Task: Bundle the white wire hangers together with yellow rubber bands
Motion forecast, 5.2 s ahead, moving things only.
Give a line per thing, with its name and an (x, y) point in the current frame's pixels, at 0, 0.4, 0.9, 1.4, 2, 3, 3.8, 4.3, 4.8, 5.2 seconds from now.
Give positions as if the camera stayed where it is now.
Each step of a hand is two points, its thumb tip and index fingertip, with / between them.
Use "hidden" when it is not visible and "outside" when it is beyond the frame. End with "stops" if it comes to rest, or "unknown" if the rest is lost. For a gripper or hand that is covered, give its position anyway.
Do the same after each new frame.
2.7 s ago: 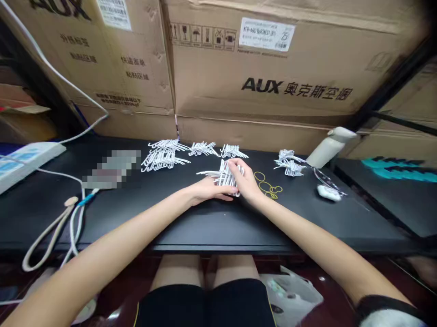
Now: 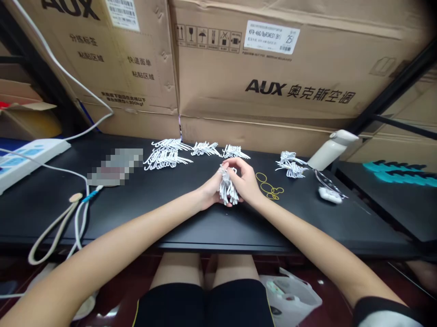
bunch of white wire hangers: (228, 186) (226, 183) (225, 183) (226, 180) (226, 171) (220, 177) stops
left hand: (229, 163)/(243, 181) (228, 163)/(239, 175) (228, 165)/(233, 181) (232, 161)/(234, 176) (222, 152)/(234, 163) (228, 186)/(229, 167) (226, 192)/(230, 169) (223, 192)/(230, 169) (224, 193)/(226, 165) (229, 193)/(231, 160)
right hand: (228, 169)/(223, 165) (229, 167)/(226, 170) (226, 186)/(218, 174) (229, 178)/(229, 179) (237, 168)/(241, 168) (227, 185)/(228, 184) (226, 180)/(225, 172) (228, 177)/(227, 169) (225, 185)/(225, 171) (223, 185)/(223, 175)

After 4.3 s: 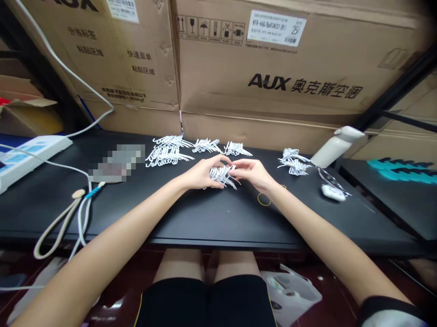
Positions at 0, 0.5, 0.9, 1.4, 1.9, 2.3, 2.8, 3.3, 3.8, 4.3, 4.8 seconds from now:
bunch of white wire hangers: (221, 175) (220, 175) (222, 175) (223, 177) (224, 178) (219, 174) (214, 171) stops
left hand: (225, 189)/(232, 165) (225, 190)/(228, 162) (230, 190)/(232, 156) (231, 193)/(232, 154) (233, 191)/(236, 167) (233, 182)/(234, 164) (229, 163)/(228, 161) (228, 162)/(227, 158) (227, 161)/(227, 159) (228, 159)/(225, 162) (229, 166)/(227, 161)
right hand: (230, 174)/(229, 166) (227, 182)/(227, 168) (225, 182)/(225, 172) (220, 183)/(218, 170) (225, 182)/(224, 170) (227, 173)/(228, 167) (223, 178)/(224, 159) (225, 177)/(223, 169) (226, 176)/(221, 178) stops

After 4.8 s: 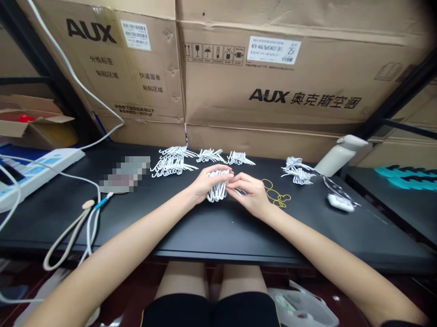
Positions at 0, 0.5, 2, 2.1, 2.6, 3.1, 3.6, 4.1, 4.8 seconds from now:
bunch of white wire hangers: (218, 184) (217, 185) (227, 179) (226, 179) (226, 180) (224, 184) (220, 180) stops
left hand: (233, 177)/(231, 171) (234, 175)/(231, 174) (235, 179)/(235, 175) (235, 178)/(236, 175) (235, 180)/(237, 173) (237, 186)/(237, 178) (233, 179)/(233, 174) (235, 177)/(233, 176) (233, 174)/(231, 173)
right hand: (229, 189)/(226, 191) (229, 191)/(225, 192) (236, 181)/(238, 178) (236, 180)/(237, 173) (237, 177)/(235, 179) (233, 179)/(234, 178) (233, 184)/(229, 181) (234, 184)/(230, 184) (272, 181)/(274, 182)

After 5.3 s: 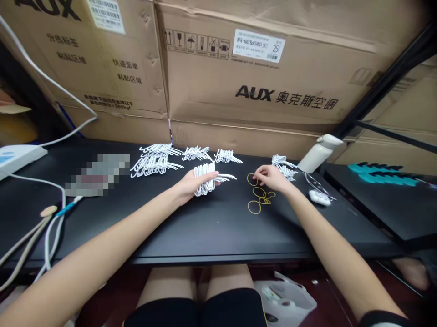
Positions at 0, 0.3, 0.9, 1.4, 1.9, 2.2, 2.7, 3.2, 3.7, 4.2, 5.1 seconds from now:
bunch of white wire hangers: (206, 179) (205, 178) (213, 183) (205, 173) (205, 174) (206, 176) (210, 180) (207, 179) (217, 187) (216, 187) (230, 199)
yellow rubber band: (253, 179) (252, 169) (227, 181) (216, 183) (217, 180) (218, 182) (216, 188) (223, 188) (230, 184) (230, 182) hidden
left hand: (219, 174)/(217, 174) (219, 173)/(217, 172) (226, 178)/(226, 178) (214, 163)/(216, 165) (214, 163)/(214, 166) (214, 164)/(215, 167) (220, 168)/(219, 175) (223, 173)/(219, 176) (229, 192)/(229, 187) (230, 198)/(227, 186) (236, 218)/(237, 202)
right hand: (255, 175)/(254, 177) (253, 164)/(255, 162) (223, 199)/(229, 178) (221, 195)/(221, 198) (225, 189)/(220, 186) (226, 188)/(221, 189) (223, 195)/(221, 193) (240, 174)/(242, 173) (236, 174)/(237, 176) (243, 174)/(249, 174) (213, 209)/(213, 188)

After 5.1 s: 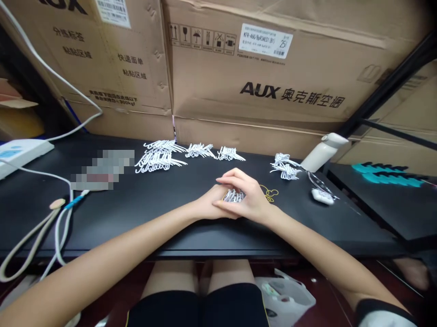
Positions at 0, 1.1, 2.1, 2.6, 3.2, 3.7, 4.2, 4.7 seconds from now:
bunch of white wire hangers: (234, 195) (234, 195) (232, 198) (225, 189) (224, 183) (225, 180) (226, 179) (228, 182)
yellow rubber band: hidden hidden (238, 208) (229, 194) (229, 188) (235, 184) hidden hidden
left hand: (240, 214)/(241, 199) (242, 216)/(246, 194) (234, 224)/(245, 205) (229, 204)/(233, 192) (228, 195)/(230, 183) (237, 188)/(232, 177) (235, 184)/(231, 175) (236, 188)/(232, 175)
right hand: (218, 204)/(218, 185) (226, 197)/(221, 197) (238, 177)/(238, 182) (238, 198)/(232, 194) (236, 191)/(235, 191) (246, 171)/(241, 170) (237, 181)/(237, 183) (240, 173)/(242, 168)

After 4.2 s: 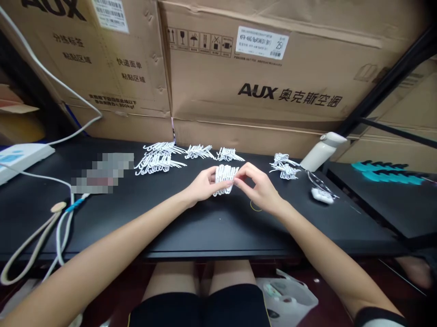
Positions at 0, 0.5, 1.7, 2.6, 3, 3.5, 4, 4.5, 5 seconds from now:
bunch of white wire hangers: (225, 180) (227, 183) (226, 179) (224, 178) (223, 175) (231, 173) (230, 173) (231, 174) (235, 176)
left hand: (234, 185)/(230, 176) (235, 189)/(231, 175) (229, 185)/(231, 176) (229, 184)/(225, 178) (230, 178)/(218, 173) (231, 181)/(230, 178) (227, 173)/(227, 172) (227, 172)/(230, 171) (231, 178)/(234, 179)
right hand: (236, 181)/(236, 183) (239, 174)/(241, 168) (237, 179)/(237, 178) (233, 182)/(229, 180) (234, 181)/(234, 178) (237, 177)/(237, 177) (243, 173)/(238, 170) (239, 171)/(232, 171) (240, 173)/(236, 164)

